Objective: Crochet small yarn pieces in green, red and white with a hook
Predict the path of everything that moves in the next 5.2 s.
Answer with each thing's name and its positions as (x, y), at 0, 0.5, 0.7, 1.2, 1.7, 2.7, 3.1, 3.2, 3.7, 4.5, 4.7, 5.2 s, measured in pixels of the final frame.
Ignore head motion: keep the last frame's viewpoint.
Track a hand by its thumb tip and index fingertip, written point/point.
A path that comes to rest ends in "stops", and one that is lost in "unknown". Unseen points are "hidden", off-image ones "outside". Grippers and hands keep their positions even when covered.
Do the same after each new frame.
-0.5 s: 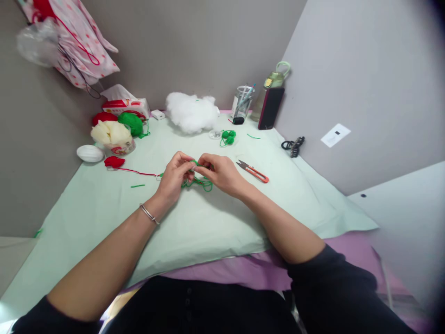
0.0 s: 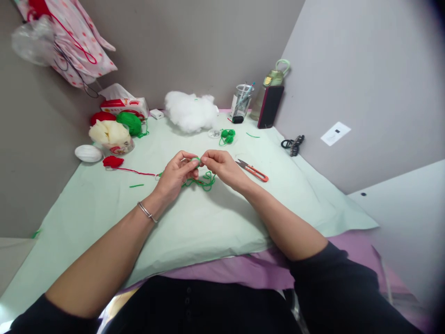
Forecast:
small green crochet ball: (195, 161) (189, 161) (194, 160) (192, 160) (195, 158) (191, 158) (189, 158) (189, 159) (190, 158) (190, 159) (187, 156) (176, 150)
yellow-handled crochet hook: (236, 177) (236, 177) (236, 177) (236, 177) (230, 170) (222, 164) (221, 170) (216, 172) (214, 175) (214, 179) (214, 180) (209, 190)
loose green yarn strand: (202, 181) (202, 181) (202, 181) (202, 181) (202, 181) (202, 181) (202, 181) (202, 181) (202, 181) (202, 181) (191, 180) (178, 179)
left hand: (201, 162)/(195, 160) (197, 165)/(189, 158) (200, 165)/(194, 157) (195, 163)/(187, 157) (200, 161)/(195, 153) (196, 161)/(195, 152) (194, 160)/(194, 152) (193, 160)/(194, 152) (194, 162)/(194, 152) (192, 161)/(195, 155) (190, 160)/(192, 151) (182, 152)/(178, 146)
right hand: (199, 159)/(204, 168) (194, 163)/(199, 172) (196, 161)/(203, 170) (195, 168)/(198, 175) (194, 162)/(200, 173) (223, 166)/(218, 164) (206, 155)/(202, 168) (201, 161)/(199, 174) (198, 164)/(198, 174) (191, 172)/(198, 181) (192, 165)/(194, 176) (187, 177)/(186, 188)

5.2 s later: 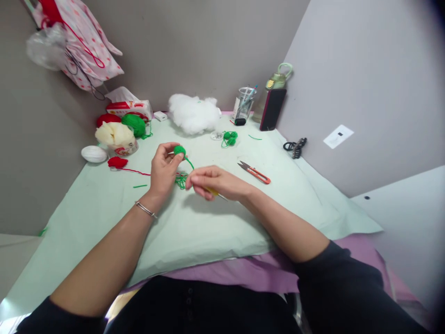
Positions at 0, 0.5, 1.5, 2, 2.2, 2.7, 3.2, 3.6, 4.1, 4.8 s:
small green crochet ball: (179, 151) (194, 160) (197, 165) (192, 165) (179, 157) (186, 160) (191, 161) stops
yellow-handled crochet hook: (212, 191) (215, 162) (218, 164) (210, 172) (216, 174) (229, 177) stops
loose green yarn strand: (182, 180) (203, 182) (203, 182) (200, 183) (197, 181) (207, 177) stops
left hand: (186, 154)/(181, 147) (200, 163)/(198, 155) (205, 165)/(204, 164) (198, 167)/(193, 161) (187, 158)/(181, 154) (193, 162)/(189, 157) (197, 160)/(194, 159) stops
right hand: (191, 178)/(189, 188) (200, 162)/(200, 170) (202, 160)/(205, 169) (198, 170)/(199, 180) (209, 166)/(206, 168) (245, 130)/(248, 129) unknown

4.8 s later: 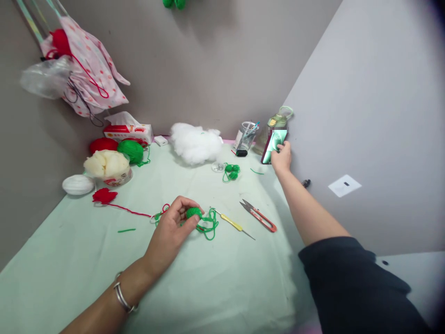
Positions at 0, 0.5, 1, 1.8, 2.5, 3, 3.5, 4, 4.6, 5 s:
small green crochet ball: (193, 214) (194, 214) (195, 215) (196, 216) (196, 215) (197, 216) (198, 218) (189, 212) (177, 210) (188, 289)
yellow-handled crochet hook: (232, 222) (232, 222) (232, 222) (232, 222) (232, 222) (232, 222) (232, 222) (232, 222) (251, 234) (289, 278)
left hand: (200, 215)/(198, 211) (201, 214)/(199, 211) (203, 215)/(201, 212) (203, 215)/(202, 212) (203, 215)/(201, 213) (203, 216)/(202, 213) (204, 217)/(204, 213) (196, 213)/(195, 208) (186, 213)/(184, 207) (196, 286)/(202, 282)
right hand: (271, 152)/(278, 143) (272, 158)/(280, 144) (270, 160)/(277, 146) (271, 155)/(277, 153) (272, 147)/(278, 146) unknown

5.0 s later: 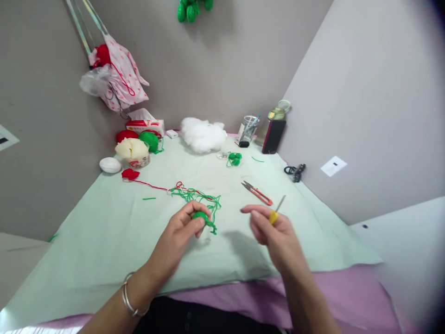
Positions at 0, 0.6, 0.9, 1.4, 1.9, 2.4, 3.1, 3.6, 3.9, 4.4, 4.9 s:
small green crochet ball: (200, 219) (179, 228) (184, 232) (194, 236) (201, 242) (210, 240) (218, 241) (228, 229) (222, 229) (223, 225) (217, 227)
yellow-handled crochet hook: (273, 217) (279, 197) (293, 186) (292, 209) (248, 228) (249, 235) (243, 250) (253, 234) (245, 227) (249, 228) (244, 233)
loose green yarn strand: (201, 198) (209, 203) (221, 196) (216, 199) (216, 199) (216, 199) (216, 199) (221, 198) (222, 201) (217, 198) (215, 197)
left hand: (206, 217)/(210, 217) (184, 226)/(184, 226) (189, 229)/(189, 229) (200, 232)/(199, 232) (210, 237)/(207, 236) (215, 235)/(214, 237) (222, 232)/(224, 226) (200, 219)/(198, 241) (178, 183)/(190, 191) (222, 231)/(217, 211) (220, 232)/(214, 205)
right hand: (248, 211)/(237, 213) (262, 193)/(258, 209) (275, 178)/(274, 190) (284, 191)/(264, 210) (227, 224)/(227, 234) (225, 234)/(223, 240) (221, 241)/(215, 235) (230, 226)/(226, 223) (225, 221)/(220, 219) (230, 217)/(227, 213) (223, 220)/(221, 218)

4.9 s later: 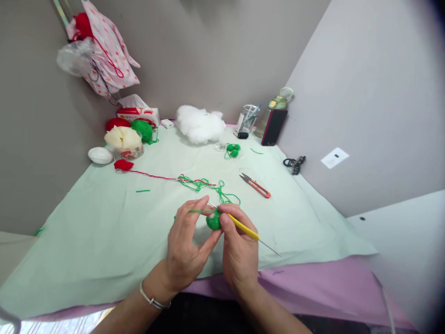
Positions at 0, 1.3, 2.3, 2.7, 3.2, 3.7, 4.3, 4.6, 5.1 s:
small green crochet ball: (214, 220) (218, 232) (217, 235) (217, 237) (218, 239) (216, 239) (214, 237) stops
yellow-handled crochet hook: (243, 226) (254, 224) (255, 226) (253, 221) (255, 224) (256, 230) (254, 221) stops
left hand: (217, 225)/(210, 197) (224, 240)/(210, 194) (223, 243)/(210, 198) (221, 246)/(216, 205) (221, 247)/(207, 195) (221, 248)/(208, 196) (220, 244)/(209, 196) stops
right hand: (221, 212)/(218, 210) (236, 220)/(231, 219) (234, 224)/(228, 224) (235, 222)/(230, 223) (237, 228)/(229, 227) (235, 229)/(227, 229) (238, 221)/(231, 224) (237, 220)/(230, 223) (239, 223)/(230, 232)

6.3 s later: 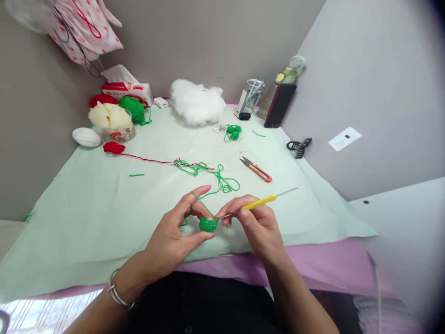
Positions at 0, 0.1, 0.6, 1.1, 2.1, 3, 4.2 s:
yellow-handled crochet hook: (259, 202) (260, 204) (258, 223) (264, 203) (256, 204) (255, 203) (252, 202)
left hand: (213, 230)/(210, 190) (212, 230)/(210, 191) (209, 225)/(212, 196) (215, 231)/(204, 181) (217, 238)/(204, 182) (217, 237)/(211, 190) (211, 235)/(212, 198)
right hand: (239, 209)/(228, 213) (238, 210)/(226, 215) (227, 225)/(214, 227) (245, 207)/(235, 213) (238, 210)/(229, 216) (238, 211)/(228, 218) (234, 210)/(225, 216)

